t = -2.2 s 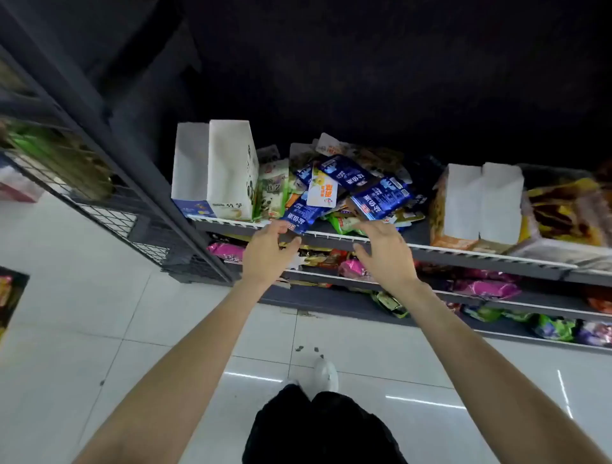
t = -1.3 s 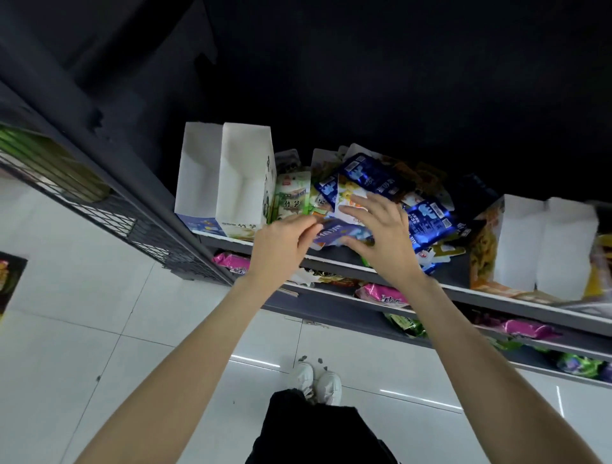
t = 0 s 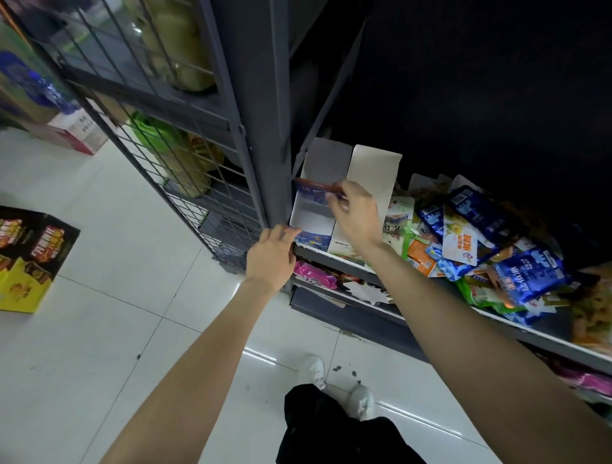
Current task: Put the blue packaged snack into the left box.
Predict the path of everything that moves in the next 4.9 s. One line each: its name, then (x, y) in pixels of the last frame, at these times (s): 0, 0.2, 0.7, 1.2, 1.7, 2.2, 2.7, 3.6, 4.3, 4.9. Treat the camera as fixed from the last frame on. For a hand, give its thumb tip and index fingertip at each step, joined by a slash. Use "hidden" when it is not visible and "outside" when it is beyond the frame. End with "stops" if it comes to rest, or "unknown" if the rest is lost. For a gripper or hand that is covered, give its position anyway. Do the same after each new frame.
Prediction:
blue snack packet: (316, 191) (309, 214) (302, 220) (297, 226) (297, 226) (305, 228) (313, 230) hidden hidden hidden
blue snack packet: (529, 275) (529, 275) (529, 275) (526, 273) (574, 289) (416, 267) (350, 182) (303, 226) (324, 229) (324, 229)
green panda snack packet: (397, 222) (397, 222) (397, 222) (397, 222) (397, 222) (397, 222) (397, 222) (397, 222) (397, 222) (424, 234)
left hand: (289, 250)/(297, 226) (286, 251)/(292, 232) (363, 238)/(364, 236) (515, 281)/(510, 254) (580, 284)/(581, 276) (400, 246)/(400, 244) (293, 236)/(299, 228) (286, 223)/(285, 220) (424, 264)/(410, 235) (424, 270)/(402, 233)
right hand: (331, 197)/(332, 196) (324, 226)/(327, 227) (384, 249)/(378, 227) (516, 308)/(538, 279) outside/(611, 290) (445, 255)/(448, 243) (374, 188)/(379, 182) (319, 224)/(317, 214) (466, 284)/(460, 259) (456, 268)/(448, 250)

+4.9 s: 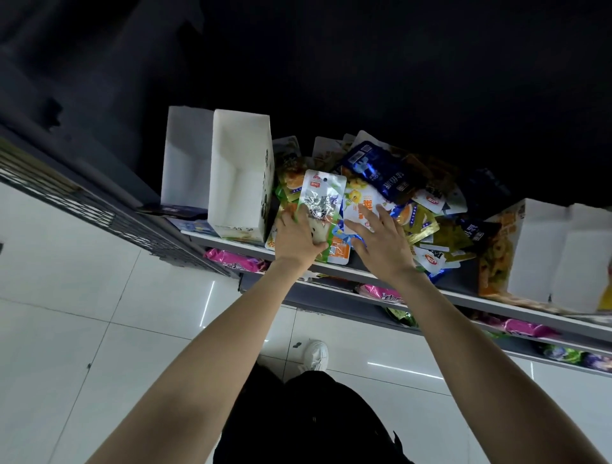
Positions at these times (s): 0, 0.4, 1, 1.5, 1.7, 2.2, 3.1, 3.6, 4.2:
green panda snack packet: (320, 203) (333, 195) (229, 188) (227, 232) (238, 233) stops
gold and white snack packet: hidden hidden hidden (284, 183) (284, 183) (295, 185) (337, 224) (504, 347) outside
left hand: (327, 242)/(301, 204) (318, 223)/(311, 195) (191, 229)/(188, 213) (214, 244)/(211, 207) (242, 252)/(237, 216) (258, 235)/(249, 219) (331, 238)/(320, 224) (475, 329)/(495, 311) (512, 286)/(506, 255)
right hand: (353, 236)/(348, 217) (348, 211)/(379, 183) (246, 179)/(246, 173) (253, 247)/(240, 227) (290, 230)/(270, 209) (294, 222)/(295, 209) (345, 236)/(369, 203) (537, 366)/(552, 364) outside

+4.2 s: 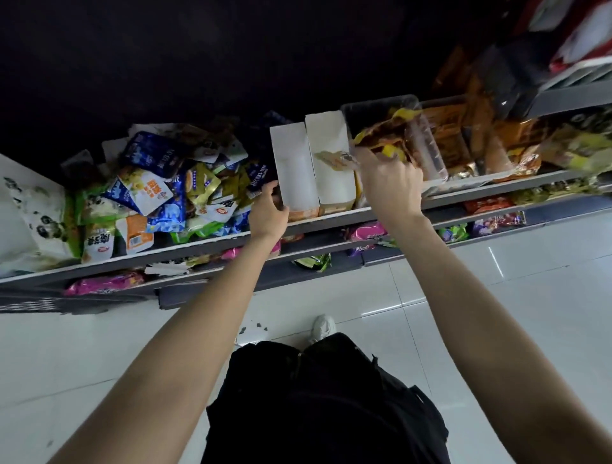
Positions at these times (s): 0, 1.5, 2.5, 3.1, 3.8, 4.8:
gold and white snack packet: (338, 160) (337, 197) (337, 197) (337, 197) hidden hidden
gold and white snack packet: (218, 210) (206, 214) (226, 192) (330, 165) (333, 189) (338, 194)
left hand: (288, 204)/(276, 181) (181, 230)/(177, 211) (195, 218)/(181, 170) (310, 156)/(317, 134) (298, 212)/(307, 201) (171, 220)/(157, 222)
right hand: (378, 179)/(360, 163) (218, 219)/(214, 206) (262, 192)/(275, 186) (358, 166)/(362, 169) (353, 205)/(338, 191) (174, 209)/(160, 189)

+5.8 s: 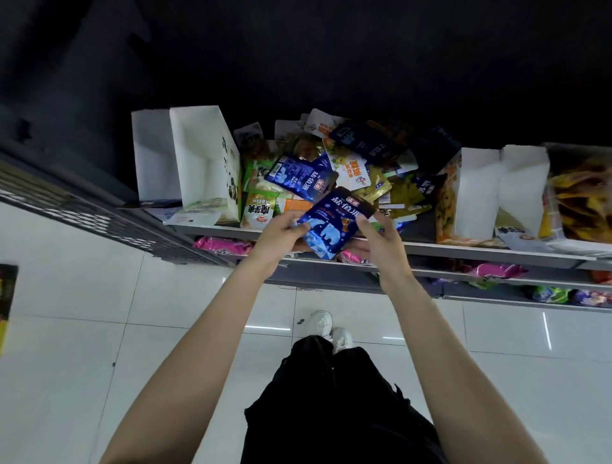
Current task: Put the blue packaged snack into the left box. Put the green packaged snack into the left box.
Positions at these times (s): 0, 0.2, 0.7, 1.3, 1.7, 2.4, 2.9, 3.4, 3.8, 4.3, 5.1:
blue snack packet: (333, 222) (360, 230) (304, 227) (164, 170) (164, 205) (161, 202) (161, 202) (161, 202) (162, 207) hidden hidden
blue snack packet: (300, 178) (300, 178) (300, 178) (300, 178) (300, 178) (292, 173) (291, 182) (182, 158) (148, 172) (159, 196) (154, 194)
green panda snack packet: (263, 178) (263, 178) (263, 178) (263, 178) (263, 178) (263, 178) (263, 178) (263, 178) (263, 178) (263, 178) (282, 177)
left hand: (307, 225)/(310, 218) (335, 238)/(338, 226) (281, 225)/(277, 224) (125, 216)/(129, 205) (129, 217)/(131, 209) (280, 197)/(286, 173) (276, 167)/(278, 163) (111, 221)/(111, 206) (127, 214)/(130, 202) (125, 219)/(133, 206) (205, 223)/(204, 220)
right hand: (357, 217)/(366, 214) (373, 226)/(384, 222) (321, 216)/(327, 208) (166, 165)/(175, 162) (171, 189)/(171, 189) (334, 203)/(319, 181) (306, 159)/(309, 145) (198, 152)/(205, 145) (160, 156)/(165, 152) (162, 193)/(170, 194) (308, 188)/(313, 187)

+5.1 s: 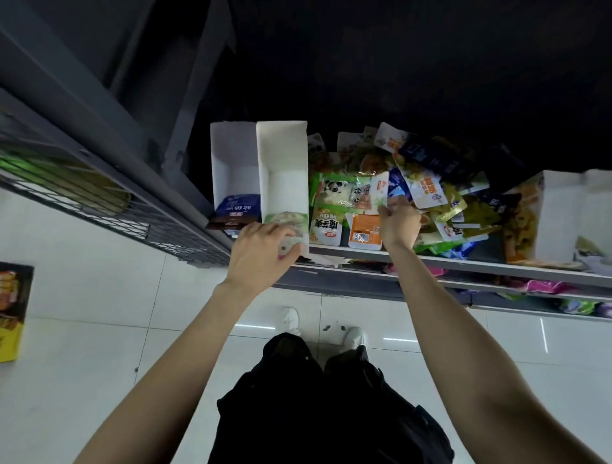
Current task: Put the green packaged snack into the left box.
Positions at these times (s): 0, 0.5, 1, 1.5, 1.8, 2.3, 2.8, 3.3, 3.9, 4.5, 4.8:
green panda snack packet: (350, 191) (362, 160) (285, 199) (285, 221) (282, 231) stops
gold and white snack packet: (327, 225) (327, 225) (327, 225) (327, 225) (327, 225) (326, 209) (367, 232) (542, 319) outside (605, 250) (603, 251)
left hand: (301, 244)/(291, 239) (334, 188)/(326, 157) (273, 189)/(268, 180) (267, 225)/(270, 221) (275, 237)/(271, 231) (284, 258)/(280, 242) (359, 240)/(369, 205) (511, 308)/(515, 301) (588, 265)/(582, 248) (560, 258)/(559, 254) (590, 270)/(596, 263)
right hand: (386, 206)/(390, 205) (418, 131)/(416, 127) (309, 186)/(308, 184) (304, 219)/(298, 212) (346, 216)/(339, 206) (334, 227)/(345, 206) (386, 223)/(382, 212) (561, 323)/(571, 337) outside outside/(606, 261) outside

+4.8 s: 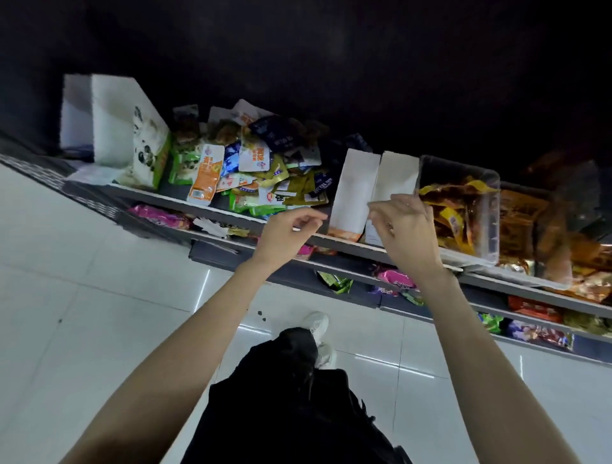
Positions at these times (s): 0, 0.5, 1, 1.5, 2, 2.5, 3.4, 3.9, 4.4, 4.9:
orange and white snack packet: (207, 174) (206, 173) (218, 169) (152, 173) (164, 180) (354, 206) (344, 230) (333, 229) (346, 231) hidden
orange and white snack packet: (253, 152) (253, 152) (253, 152) (253, 152) (253, 152) (253, 152) (253, 152) (253, 152) (249, 151) (266, 178)
left hand: (318, 222)/(327, 217) (186, 194)/(180, 185) (207, 197)/(199, 171) (109, 159)/(107, 151) (118, 166)/(119, 166) (288, 189)/(292, 180) (335, 206)/(336, 177) (322, 201)/(324, 192) (221, 191)/(221, 180) (249, 176)/(258, 162)
right hand: (377, 213)/(372, 208) (216, 195)/(210, 186) (225, 190)/(226, 174) (131, 151)/(144, 133) (141, 161)/(144, 152) (368, 218)/(362, 197) (353, 248)/(342, 231) (337, 222)/(324, 203) (250, 181)/(247, 164) (283, 175)/(281, 167)

